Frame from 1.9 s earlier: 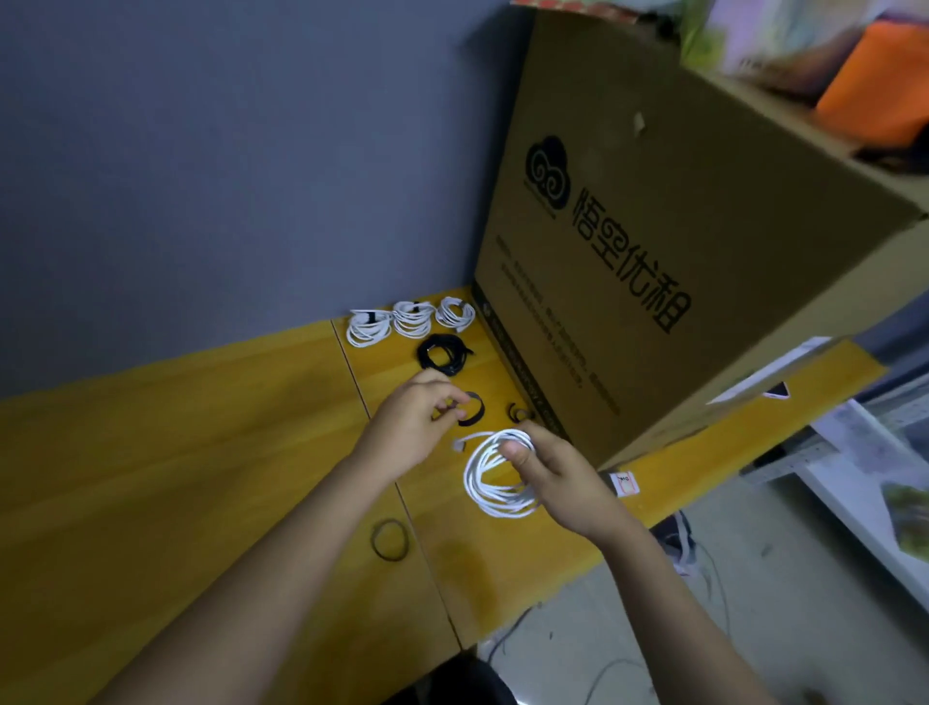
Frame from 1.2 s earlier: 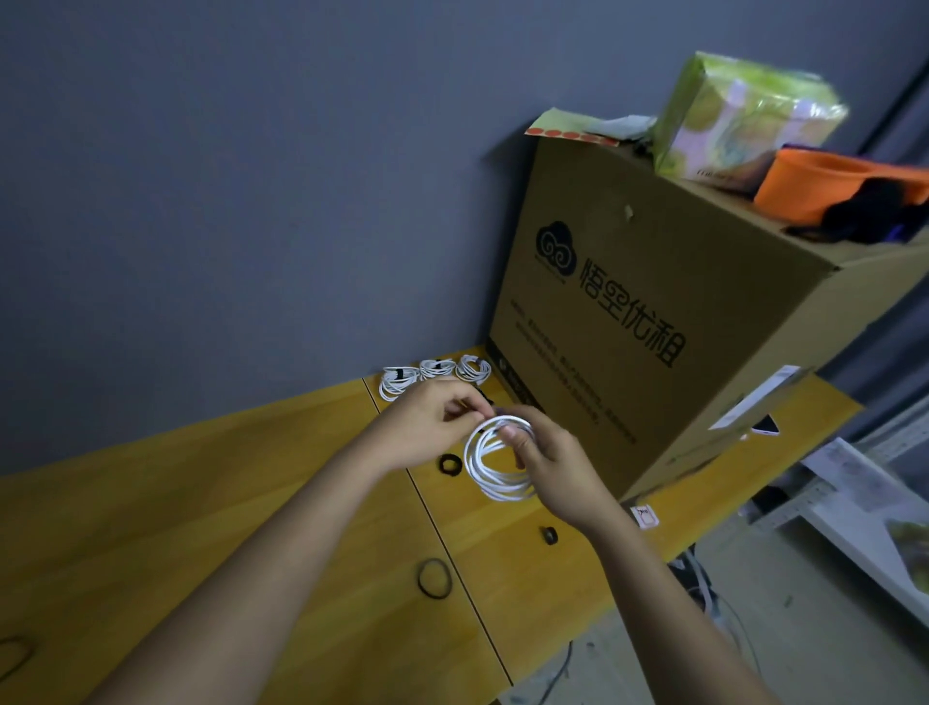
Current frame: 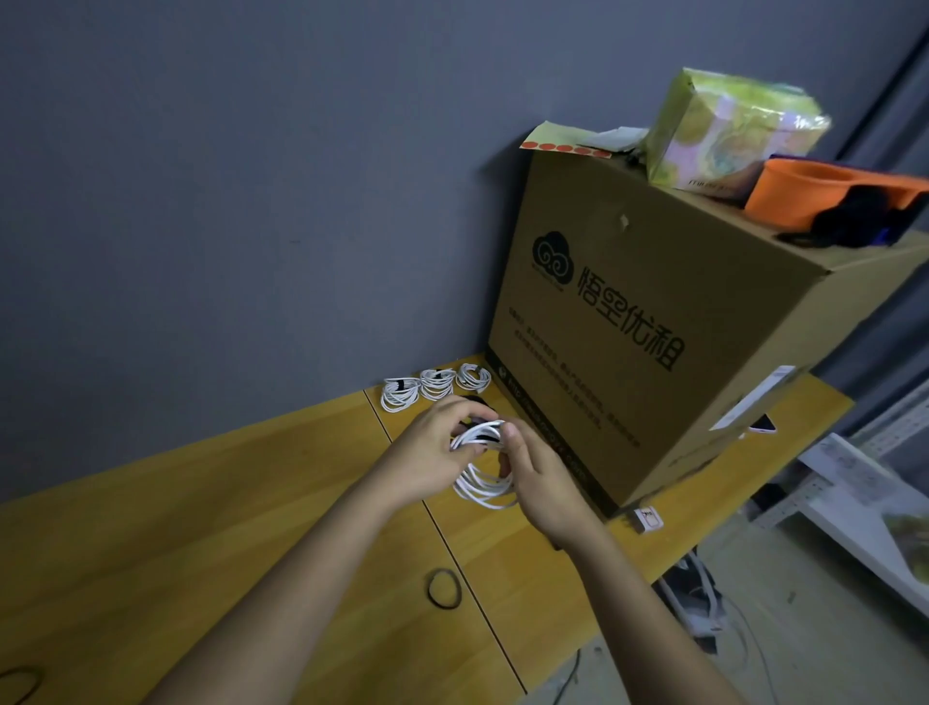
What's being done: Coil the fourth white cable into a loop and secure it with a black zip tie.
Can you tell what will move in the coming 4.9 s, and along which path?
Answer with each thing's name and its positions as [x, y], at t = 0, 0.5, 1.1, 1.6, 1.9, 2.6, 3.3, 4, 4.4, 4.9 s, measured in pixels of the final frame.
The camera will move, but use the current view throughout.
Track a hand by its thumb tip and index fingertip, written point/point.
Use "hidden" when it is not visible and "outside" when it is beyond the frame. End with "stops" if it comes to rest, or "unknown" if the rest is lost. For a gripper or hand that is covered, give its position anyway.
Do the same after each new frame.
coiled white cable: [485, 465] [489, 463] [485, 459] [493, 448] [493, 441] [509, 469] [495, 488] [503, 461] [497, 487] [494, 491]
black cable tie: [473, 423] [482, 415] [487, 411] [500, 401] [501, 388] [507, 407] [488, 418] [500, 412] [494, 415] [494, 430]
left hand: [487, 443]/[505, 415] [481, 429]/[506, 412] [496, 416]/[514, 405] [496, 404]/[518, 392] [500, 394]/[520, 378] [499, 395]/[508, 381] [493, 401]/[492, 407] [508, 416]/[491, 419] [504, 412]/[490, 415] [500, 423]/[501, 441]
right hand: [505, 424]/[478, 423] [499, 421]/[478, 399] [497, 428]/[480, 403] [509, 403]/[480, 416] [509, 404]/[486, 384] [522, 444]/[509, 403] [505, 463]/[496, 398] [512, 426]/[505, 424] [504, 440]/[507, 445] [500, 448]/[503, 451]

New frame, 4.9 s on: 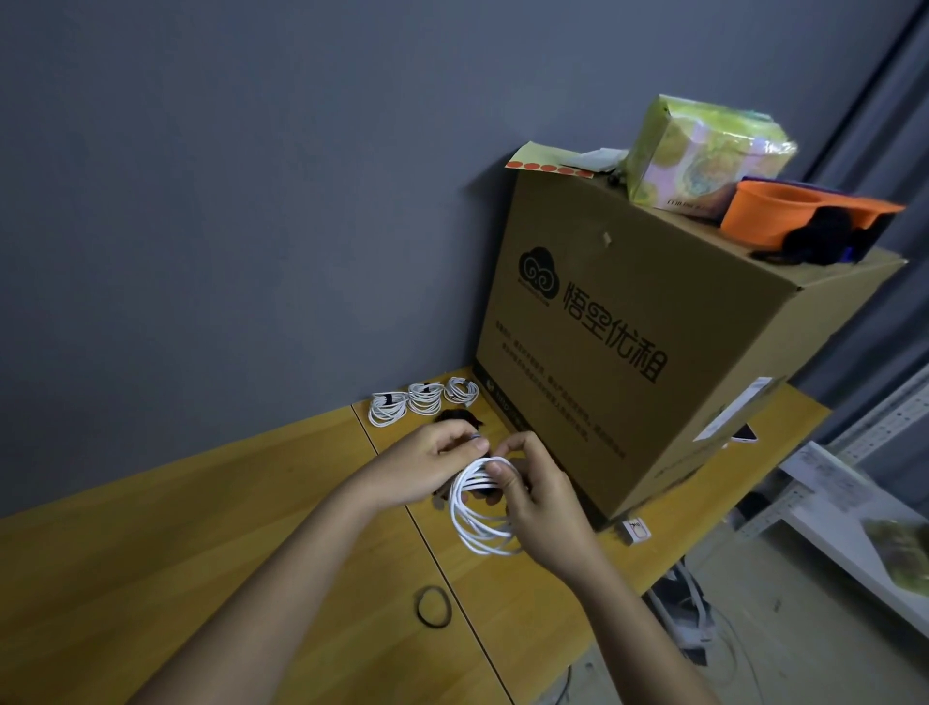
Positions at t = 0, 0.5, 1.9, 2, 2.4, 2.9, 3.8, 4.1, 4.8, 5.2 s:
coiled white cable: [483, 506] [481, 502] [492, 499] [490, 499] [483, 502] [485, 471] [477, 447] [482, 462] stops
black cable tie: [483, 445] [485, 448] [504, 452] [512, 452] [525, 425] [487, 457] [510, 423] [492, 407] [480, 407] [487, 402]
left hand: [489, 438]/[490, 455] [479, 473]/[495, 466] [479, 460]/[502, 435] [476, 463]/[498, 429] [465, 466]/[494, 443] [469, 449]/[489, 418] [480, 401]/[474, 417] [497, 415]/[476, 434] [488, 399]/[472, 415] [491, 393]/[482, 407]
right hand: [490, 463]/[492, 466] [487, 454]/[492, 462] [518, 458]/[495, 448] [517, 457]/[503, 443] [522, 425]/[520, 411] [497, 458]/[480, 454] [515, 411]/[511, 407] [500, 397]/[490, 400] [484, 414]/[470, 405] [483, 417]/[476, 406]

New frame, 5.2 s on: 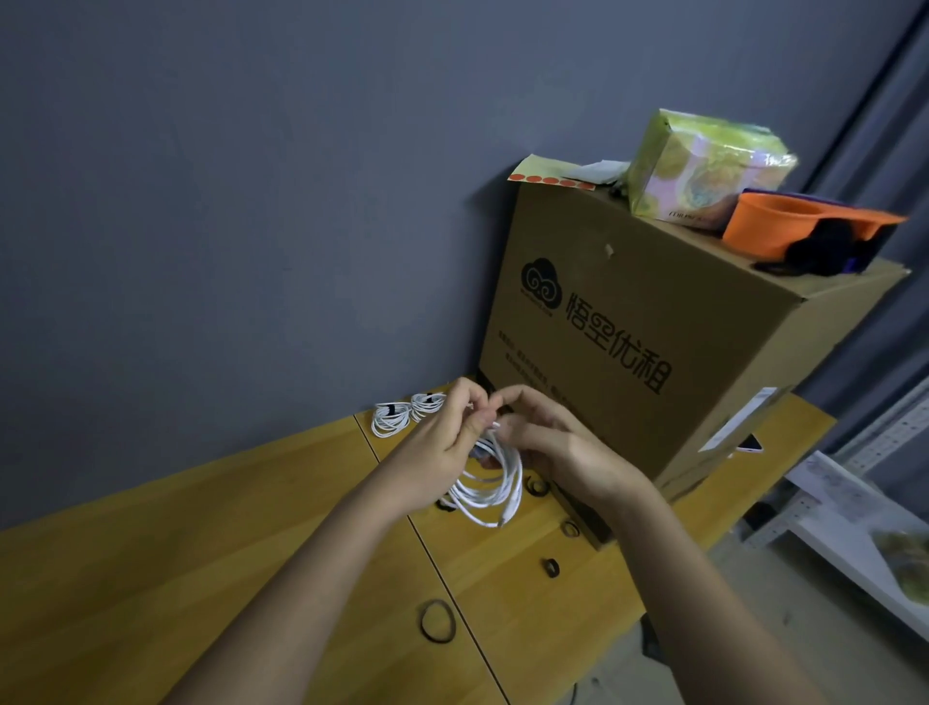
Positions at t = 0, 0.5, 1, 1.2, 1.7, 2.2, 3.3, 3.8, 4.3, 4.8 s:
coiled white cable: [486, 480] [502, 467] [488, 466] [486, 463] [492, 478] [492, 473] [477, 460] [472, 459] [440, 469] [439, 424]
black cable tie: [492, 414] [515, 419] [505, 418] [498, 414] [500, 426] [495, 418] [481, 418] [478, 415] [435, 436] [418, 412]
left hand: [496, 405]/[488, 419] [487, 437]/[499, 424] [493, 415]/[487, 414] [488, 411]/[483, 414] [501, 421]/[492, 426] [495, 418]/[489, 423] [472, 392]/[477, 402] [473, 390]/[472, 401] [435, 438]/[428, 439] [419, 415]/[418, 416]
right hand: [489, 429]/[481, 418] [507, 423]/[501, 418] [508, 447]/[502, 416] [501, 449]/[499, 420] [498, 394]/[495, 389] [493, 384]/[517, 379] [494, 417]/[534, 349] [470, 428]/[461, 409] [438, 453]/[432, 449] [476, 427]/[470, 422]

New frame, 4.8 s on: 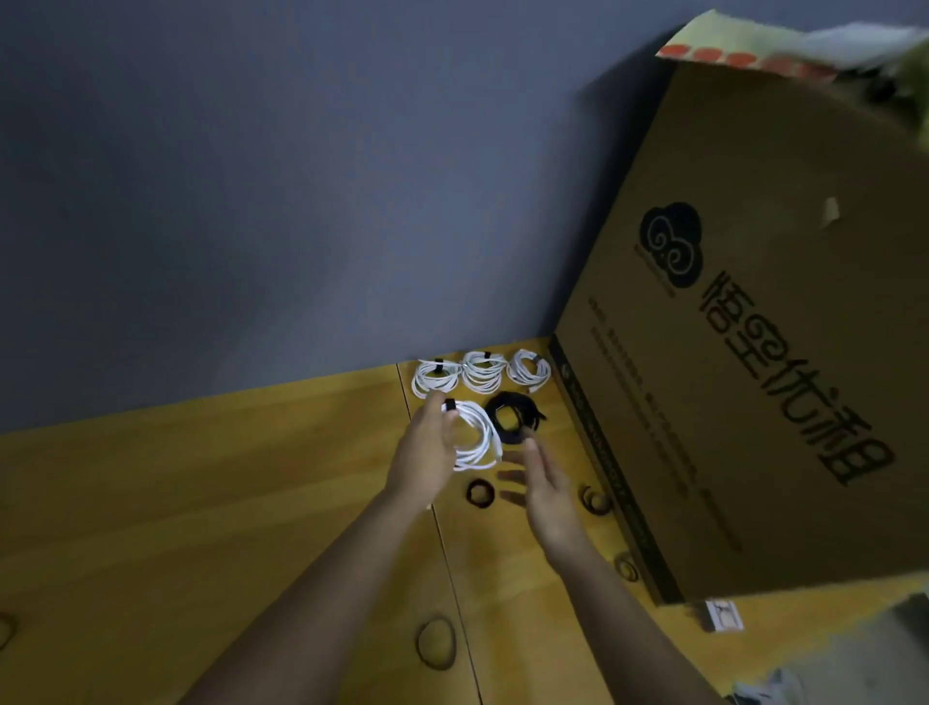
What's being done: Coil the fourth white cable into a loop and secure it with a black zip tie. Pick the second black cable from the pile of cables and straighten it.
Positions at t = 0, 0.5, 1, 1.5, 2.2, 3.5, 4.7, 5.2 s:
coiled white cable: [470, 435] [462, 439] [484, 416] [474, 418] stops
coiled black cable: [512, 417] [511, 416] [540, 411] stops
left hand: [450, 410]/[450, 408] [451, 426]/[448, 424] [492, 406]/[479, 381] [319, 447]/[326, 435] outside outside unknown
right hand: [523, 441]/[518, 426] [517, 464]/[503, 426] [537, 455]/[534, 422] [401, 455]/[390, 438] outside outside outside outside

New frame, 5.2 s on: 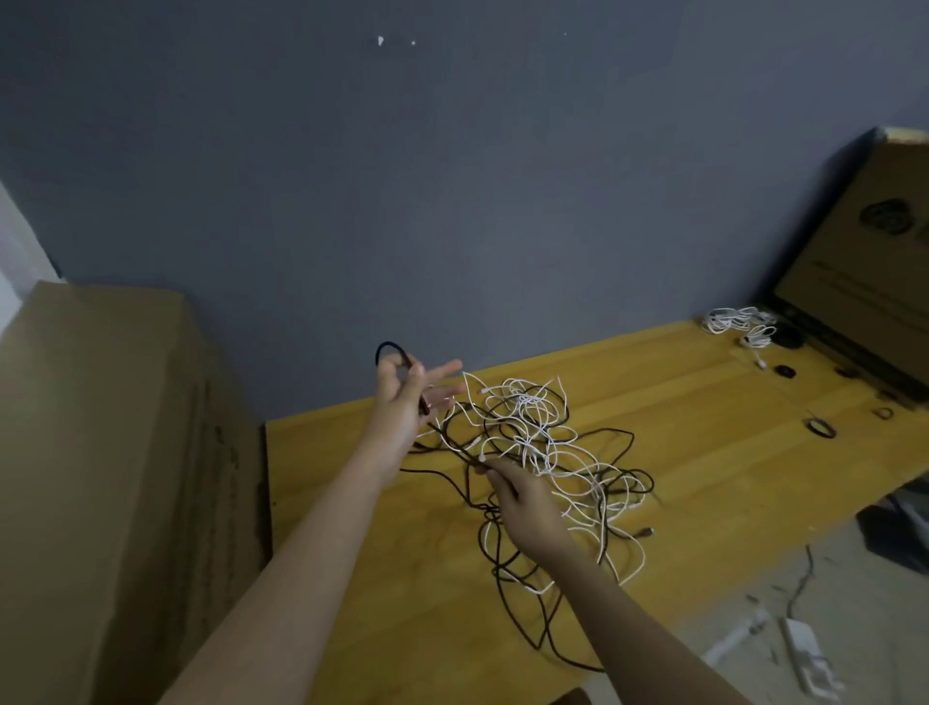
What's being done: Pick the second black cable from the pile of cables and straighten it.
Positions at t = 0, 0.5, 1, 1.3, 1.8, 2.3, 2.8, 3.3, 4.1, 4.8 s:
long black cable: [443, 433] [484, 451] [458, 434] [474, 290] outside outside [419, 207] [389, 319] [455, 331] [433, 343]
left hand: [416, 361]/[422, 366] [442, 449]/[441, 467] [433, 407]/[426, 441] [406, 321]/[414, 354] [466, 28]/[481, 76] outside [361, 121]/[389, 159] [418, 330]/[406, 340] [431, 293]/[401, 346] [466, 346]/[457, 355]
right hand: [491, 471]/[476, 470] [526, 444]/[512, 436] [480, 474]/[488, 486] [499, 354]/[494, 382] outside/[614, 9] outside [464, 256]/[465, 259] [438, 390]/[415, 379] [511, 367]/[492, 373] [462, 452]/[446, 440]

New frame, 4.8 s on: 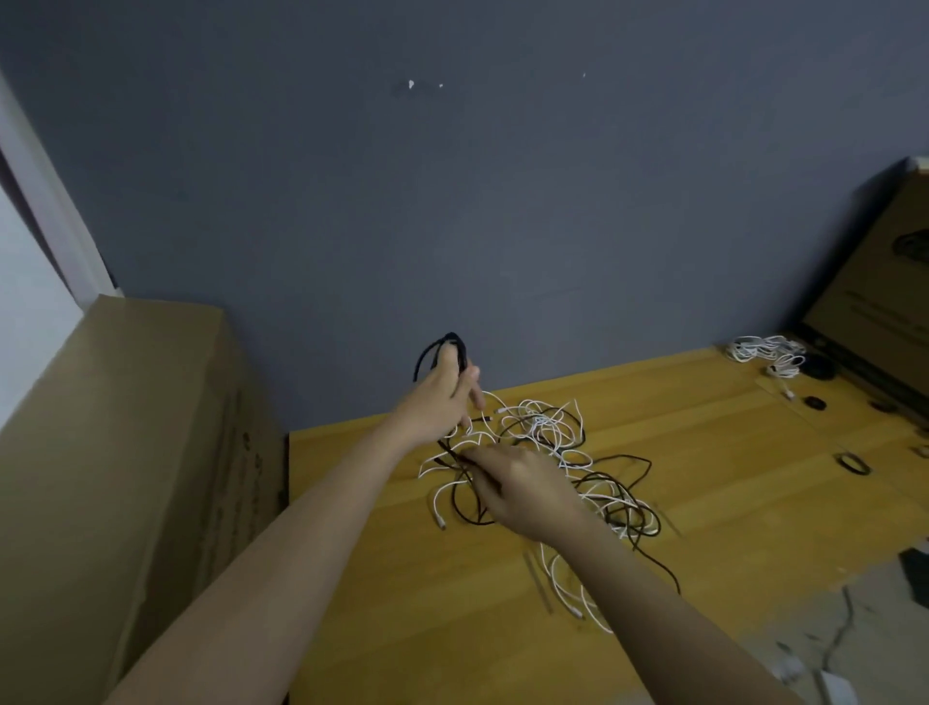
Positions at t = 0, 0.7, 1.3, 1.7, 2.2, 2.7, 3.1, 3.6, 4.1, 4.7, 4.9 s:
long black cable: [447, 360] [503, 311] [498, 4] [453, 157] [394, 274] [429, 410] [430, 396] [403, 394] [394, 421] [397, 416] [379, 405]
left hand: [478, 364]/[470, 373] [497, 274]/[486, 324] outside/[484, 20] [398, 62]/[419, 133] [433, 282]/[413, 259] [425, 377]/[420, 434] [395, 351]/[424, 397] [443, 419]/[420, 420] [398, 392]/[374, 425] [373, 380]/[364, 411] [357, 376]/[349, 403]
right hand: [471, 466]/[456, 454] [547, 374]/[543, 379] outside [484, 241]/[471, 255] [456, 405]/[445, 407] [474, 354]/[478, 353] [447, 461]/[427, 477] [448, 495]/[443, 488] [427, 393]/[418, 390] [426, 512]/[419, 508] [455, 547]/[446, 546]

